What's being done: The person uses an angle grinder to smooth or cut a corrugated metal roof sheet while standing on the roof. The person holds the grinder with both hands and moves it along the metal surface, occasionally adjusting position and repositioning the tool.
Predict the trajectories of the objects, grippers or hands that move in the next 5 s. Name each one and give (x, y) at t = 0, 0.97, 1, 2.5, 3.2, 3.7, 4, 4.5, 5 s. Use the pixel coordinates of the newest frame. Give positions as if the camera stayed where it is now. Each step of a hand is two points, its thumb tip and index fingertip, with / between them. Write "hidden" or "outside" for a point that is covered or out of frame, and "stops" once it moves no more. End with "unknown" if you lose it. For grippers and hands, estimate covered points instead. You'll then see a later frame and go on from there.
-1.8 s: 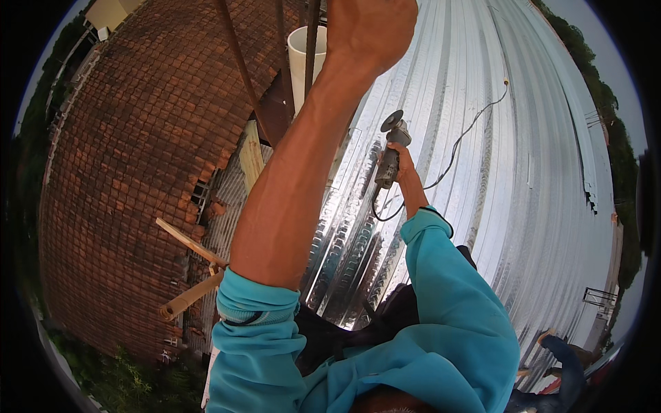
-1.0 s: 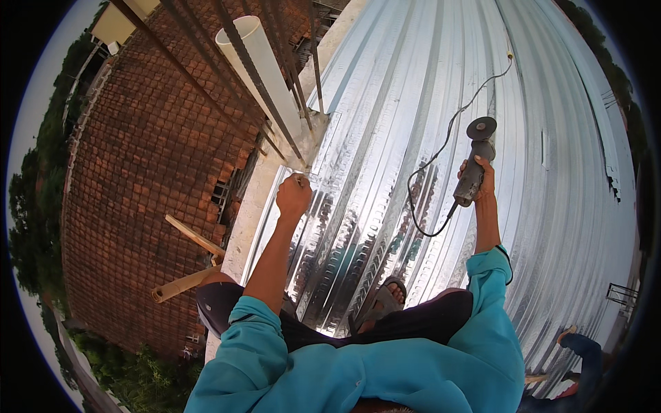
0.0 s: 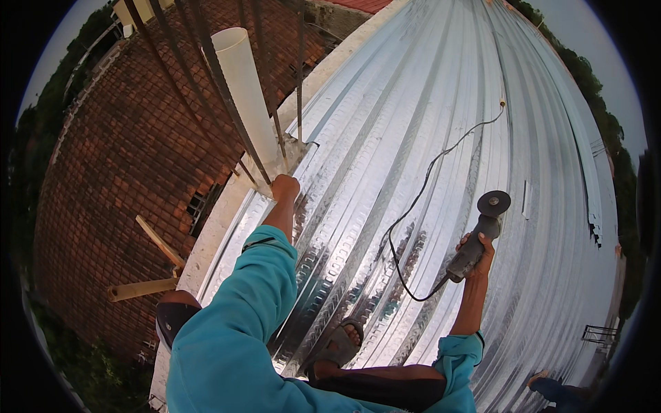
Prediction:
corded angle grinder: (479, 237) (453, 220) (452, 221) (441, 231) (454, 243) (452, 241) (455, 242) (454, 249) (456, 248)
small metal offcut strip: (305, 163) (296, 174) (296, 174) (307, 159) (333, 107) (331, 106) (330, 100) (301, 84) (306, 110)
left hand: (290, 181)/(287, 183) (312, 224)/(310, 222) (315, 240)/(313, 236) (310, 141)/(307, 145) (336, 77)/(332, 84) (334, 118)/(324, 111) (327, 111)/(326, 113) (300, 91)/(293, 87) (311, 142)/(307, 141)
right hand: (480, 235)/(473, 234) (451, 218)/(445, 218) (449, 220)/(443, 221) (437, 235)/(432, 237) (450, 245)/(445, 246) (447, 245)/(441, 246) (451, 245)/(443, 246) (450, 254)/(444, 254) (454, 251)/(448, 252)

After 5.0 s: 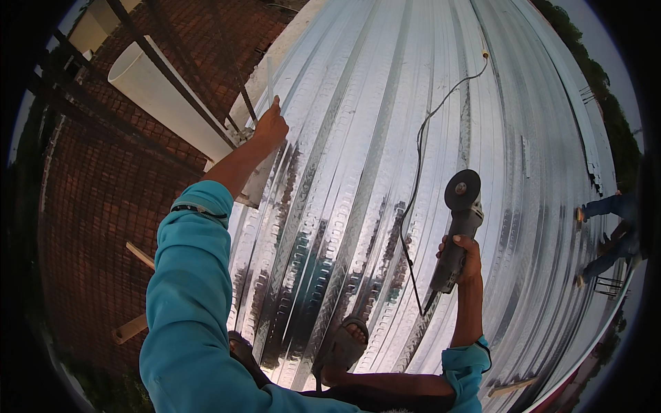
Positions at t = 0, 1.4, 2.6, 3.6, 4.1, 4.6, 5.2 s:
corded angle grinder: (459, 232) (457, 201) hidden hidden hidden (614, 251) (548, 240)
left hand: (276, 132)/(271, 131) (408, 251)/(416, 230) outside/(419, 411) outside (628, 295)/(617, 291) outside outside
right hand: (457, 237)/(449, 237) (427, 190)/(421, 191) unknown

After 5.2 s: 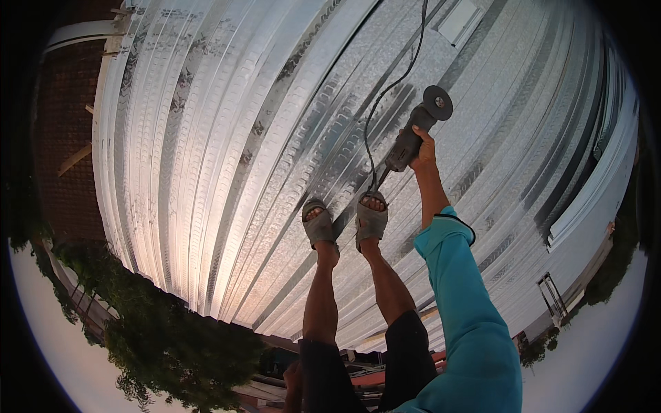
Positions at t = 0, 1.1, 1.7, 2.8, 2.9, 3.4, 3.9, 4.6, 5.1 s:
corded angle grinder: (417, 129) (414, 111) (398, 119) stops
left hand: (302, 362)/(300, 357) (337, 349)/(337, 346) (300, 359)/(307, 354) (242, 374)/(248, 367) (239, 374)/(244, 369) (240, 375)/(248, 371) (252, 380)/(258, 373) stops
right hand: (414, 125)/(409, 124) (426, 117)/(418, 113) (277, 260)/(286, 249) (250, 299)/(257, 298) (259, 302)/(268, 297) (262, 336)/(261, 326) (260, 362)/(254, 357) (217, 376)/(219, 370) (206, 377)/(214, 375)

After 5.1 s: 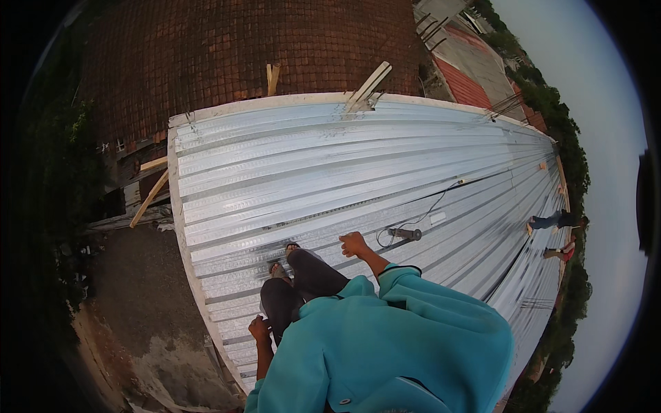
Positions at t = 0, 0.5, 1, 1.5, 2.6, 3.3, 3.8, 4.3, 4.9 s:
long corrugated metal roof sheet: (398, 150) (398, 150) (398, 150) (398, 150) (324, 178) (317, 181) (295, 182) (317, 178) (315, 178)
left hand: (260, 314)/(262, 315) (246, 299)/(248, 302) (229, 293)/(236, 300) (217, 276)/(221, 285) (215, 256)/(220, 254) (213, 258)/(221, 259) (215, 256)/(223, 252) (212, 256)/(222, 256) (213, 257)/(219, 250)
right hand: (338, 238)/(339, 243) (346, 238)/(340, 244) (358, 244)/(349, 250) (349, 230)/(346, 237) (351, 230)/(355, 227) (347, 225)/(347, 227) (342, 224)/(342, 227) (346, 222)/(345, 224) (346, 221)/(347, 223)

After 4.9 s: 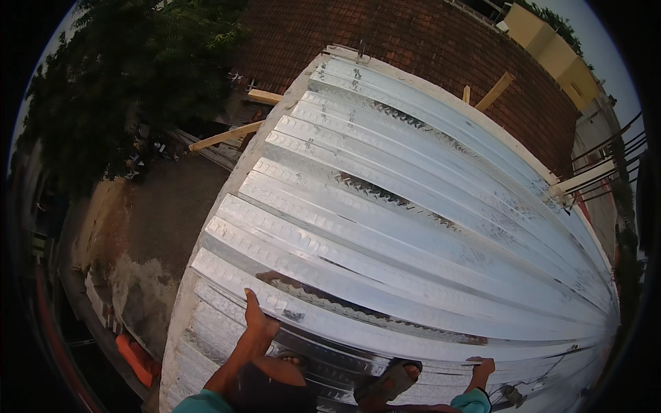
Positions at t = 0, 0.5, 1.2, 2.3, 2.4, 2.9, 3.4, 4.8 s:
corded angle grinder: (512, 394) (512, 394) (512, 394) (512, 394) (512, 394) (501, 400) (506, 396) (604, 348)
left hand: (249, 289)/(269, 282) (248, 289)/(259, 293) (223, 323)/(223, 318) (403, 325)/(421, 297) (404, 320)/(415, 295) (406, 313)/(408, 297) (392, 345)/(394, 330) (380, 364)/(378, 353)
right hand: (486, 351)/(483, 353) (483, 356)/(486, 359) (494, 405)/(495, 408) outside outside (490, 402)/(500, 398) (498, 391)/(508, 387) (594, 370)/(585, 360)

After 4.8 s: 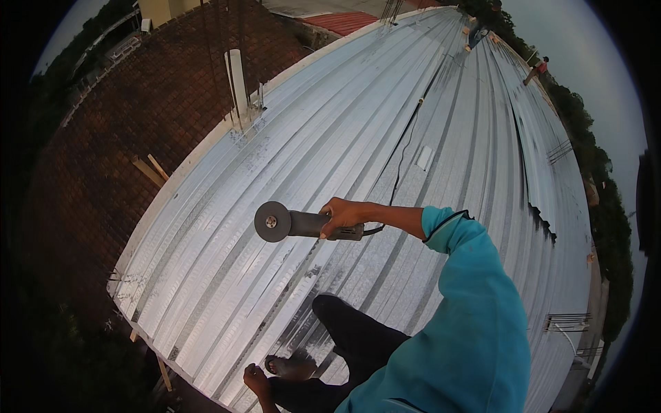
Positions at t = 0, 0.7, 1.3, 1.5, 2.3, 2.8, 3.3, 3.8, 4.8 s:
corded angle grinder: (307, 224) (539, 58) hidden hidden hidden hidden hidden (35, 263) (56, 248)
left hand: (256, 368)/(254, 365) (265, 375)/(263, 368) (262, 330)/(260, 321) (258, 344)/(255, 334) outside/(164, 351) (131, 267)/(181, 215) (221, 238)/(245, 225) (152, 207)/(169, 203) (208, 396)/(222, 394)
right hand: (325, 237)/(324, 225) (549, 120)/(518, 111) unknown

